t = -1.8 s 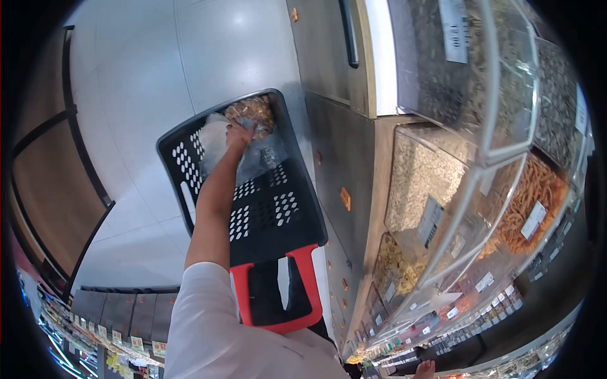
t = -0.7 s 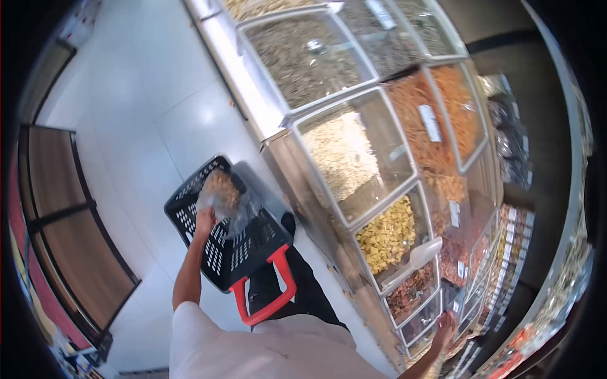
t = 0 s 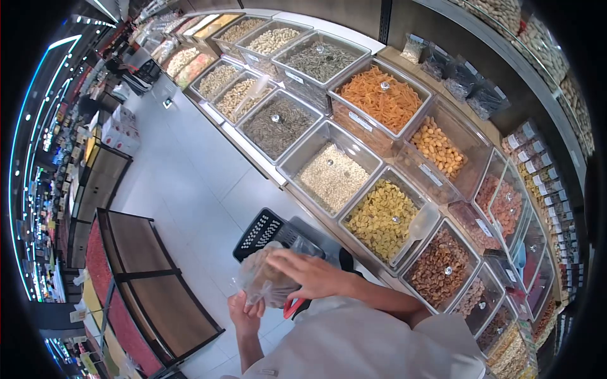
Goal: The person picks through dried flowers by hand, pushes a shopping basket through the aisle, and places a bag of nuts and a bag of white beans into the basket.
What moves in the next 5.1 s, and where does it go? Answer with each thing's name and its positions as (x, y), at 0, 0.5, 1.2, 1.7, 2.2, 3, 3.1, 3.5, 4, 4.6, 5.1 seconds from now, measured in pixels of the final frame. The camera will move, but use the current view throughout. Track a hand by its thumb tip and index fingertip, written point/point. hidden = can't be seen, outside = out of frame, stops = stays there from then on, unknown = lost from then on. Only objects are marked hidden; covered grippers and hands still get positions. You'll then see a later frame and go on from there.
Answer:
clear plastic bag for nuts: (267, 279) (337, 279) (358, 186) (351, 182) (361, 183) (385, 190) (381, 193) (397, 198) (437, 175) (452, 162) (449, 164)
left hand: (238, 290)/(246, 310) (308, 285)/(315, 306) (274, 293)/(268, 286) (243, 275)/(244, 271) (230, 267)/(224, 250) (382, 194)/(387, 180) (380, 191)/(387, 182) (391, 177)/(396, 176) (452, 117)/(454, 126) (444, 145)/(443, 153) (443, 149)/(442, 157)
right hand: (291, 292)/(274, 259) (319, 270)/(322, 263) (372, 160)/(371, 169) (367, 166)/(371, 172) (373, 165)/(371, 178) (392, 202)/(406, 191) (409, 212)/(417, 206) (435, 216)/(421, 207) (444, 198)/(431, 179) (463, 179)/(449, 179) (479, 190)/(484, 186)

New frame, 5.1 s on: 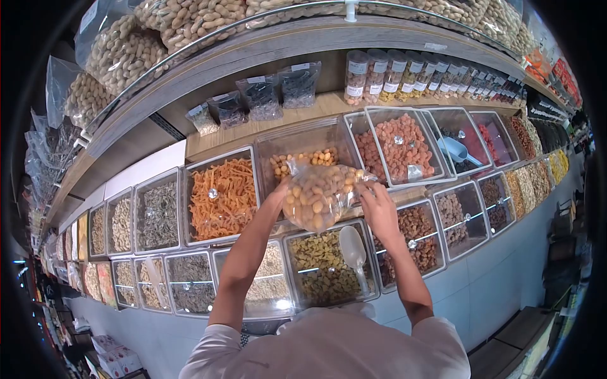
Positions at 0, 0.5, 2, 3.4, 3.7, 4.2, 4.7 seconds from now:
clear plastic bag for nuts: (321, 195) (318, 195) (312, 175) (327, 161) (312, 160) (315, 155) (318, 139)
left hand: (305, 180)/(311, 183) (301, 180)/(306, 182) (281, 140)/(274, 139) (287, 169)/(287, 168) (253, 136)/(252, 132) (278, 121)/(273, 106) (285, 172)/(289, 169)
right hand: (364, 196)/(365, 187) (364, 189)/(357, 184) (348, 140)/(343, 136) (349, 122)/(351, 121) (360, 132)/(364, 130) (339, 132)/(339, 116) (373, 126)/(361, 126)

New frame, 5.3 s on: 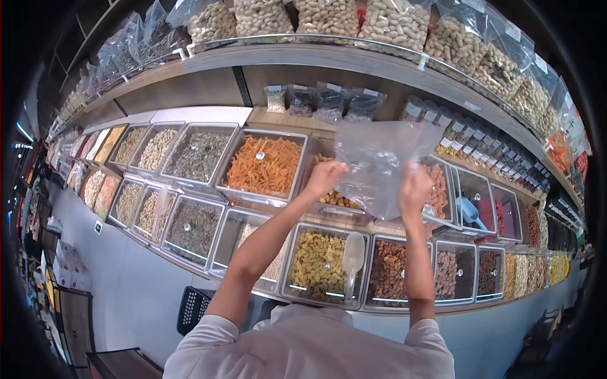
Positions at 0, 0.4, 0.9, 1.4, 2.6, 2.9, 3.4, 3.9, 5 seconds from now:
clear plastic bag for nuts: (381, 163) (366, 156) (348, 169) (242, 270) (170, 322) (192, 321) (187, 326) (228, 324) (229, 323)
left hand: (337, 162)/(339, 166) (309, 160)/(314, 164) (274, 183)/(282, 184) (199, 316)/(203, 311) (190, 328)/(206, 319) (188, 332)/(190, 329) (180, 336)/(183, 340) (237, 336)/(237, 333) (220, 336)/(224, 338)
right hand: (416, 160)/(413, 168) (406, 158)/(409, 175) (422, 159)/(410, 169) (268, 220)/(269, 225) (160, 319)/(159, 323) (191, 314)/(196, 310) (225, 326)/(227, 323) (244, 328)/(247, 325) outside

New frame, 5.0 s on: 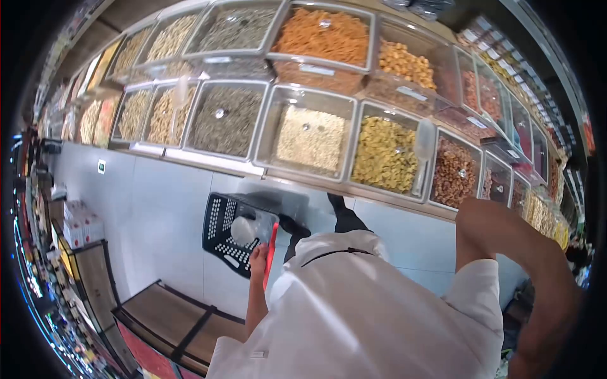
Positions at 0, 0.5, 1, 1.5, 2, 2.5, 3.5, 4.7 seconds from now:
translucent plastic scoop: (424, 147) (424, 147) (424, 147) (433, 111) (416, 60) (427, 54) (417, 135) (413, 138)
left hand: (263, 245)/(267, 247) (265, 245)/(267, 246) (275, 246)/(267, 246) (273, 254)/(266, 256) (272, 254)/(268, 253) (272, 252)/(269, 253) (269, 245)/(264, 249) (270, 246)/(266, 250)
right hand: (496, 365)/(514, 359) (493, 134)/(487, 129) (440, 146)/(445, 147) (451, 130)/(447, 121) (430, 69)/(431, 72) (436, 66)/(441, 64) (414, 154)/(422, 155) (492, 141)/(485, 136)

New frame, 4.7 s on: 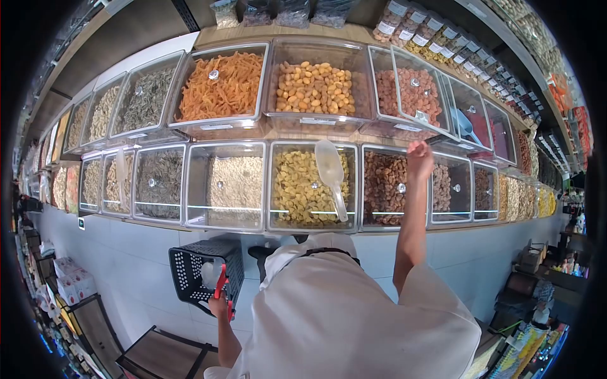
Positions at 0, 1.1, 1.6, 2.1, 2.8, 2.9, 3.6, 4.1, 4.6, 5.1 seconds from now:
black shopping basket with red handle: (207, 275) (198, 275) (193, 287) (190, 294) (178, 305) (175, 307) (171, 297) (176, 290) (184, 284) (174, 284)
clear plastic bag for nuts: (222, 274) (222, 274) (222, 274) (222, 274) (222, 274) (222, 274) (209, 268) (179, 280) (195, 266) (182, 268)
clear bin lid with knob: (419, 89) (438, 94) (312, 70) (295, 85) (200, 189) (200, 189) hidden hidden hidden hidden
left hand: (223, 291)/(221, 295) (223, 291)/(220, 294) (221, 290)/(219, 294) (221, 291)/(220, 295) (204, 288)/(204, 291) (200, 292)/(200, 293) (201, 312)/(201, 311) (200, 310)/(200, 312) (198, 309)/(198, 313) (192, 313)/(190, 310)
right hand: (428, 146)/(418, 142) (442, 81)/(439, 84) (334, 53)/(332, 45) (313, 68)/(312, 64) (188, 294)/(182, 291) (188, 307)/(184, 305) (199, 271)/(201, 270) (158, 280)/(155, 276) (181, 276)/(181, 271) (169, 271)/(168, 271)

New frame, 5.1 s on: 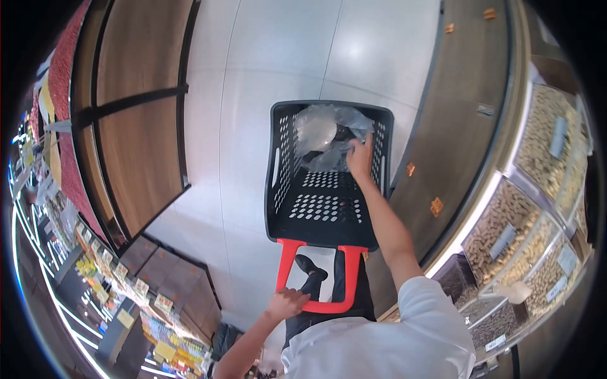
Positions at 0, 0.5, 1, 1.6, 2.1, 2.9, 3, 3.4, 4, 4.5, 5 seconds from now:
black shopping basket with red handle: (329, 176) (356, 118) outside hidden hidden hidden hidden hidden hidden hidden hidden
clear plastic bag for nuts: (341, 133) outside stops
left hand: (302, 301)/(306, 297) (311, 245)/(301, 245) (350, 109)/(343, 97) outside unknown
right hand: (352, 149)/(351, 145) (336, 266)/(341, 251) (359, 114)/(364, 105) outside unknown

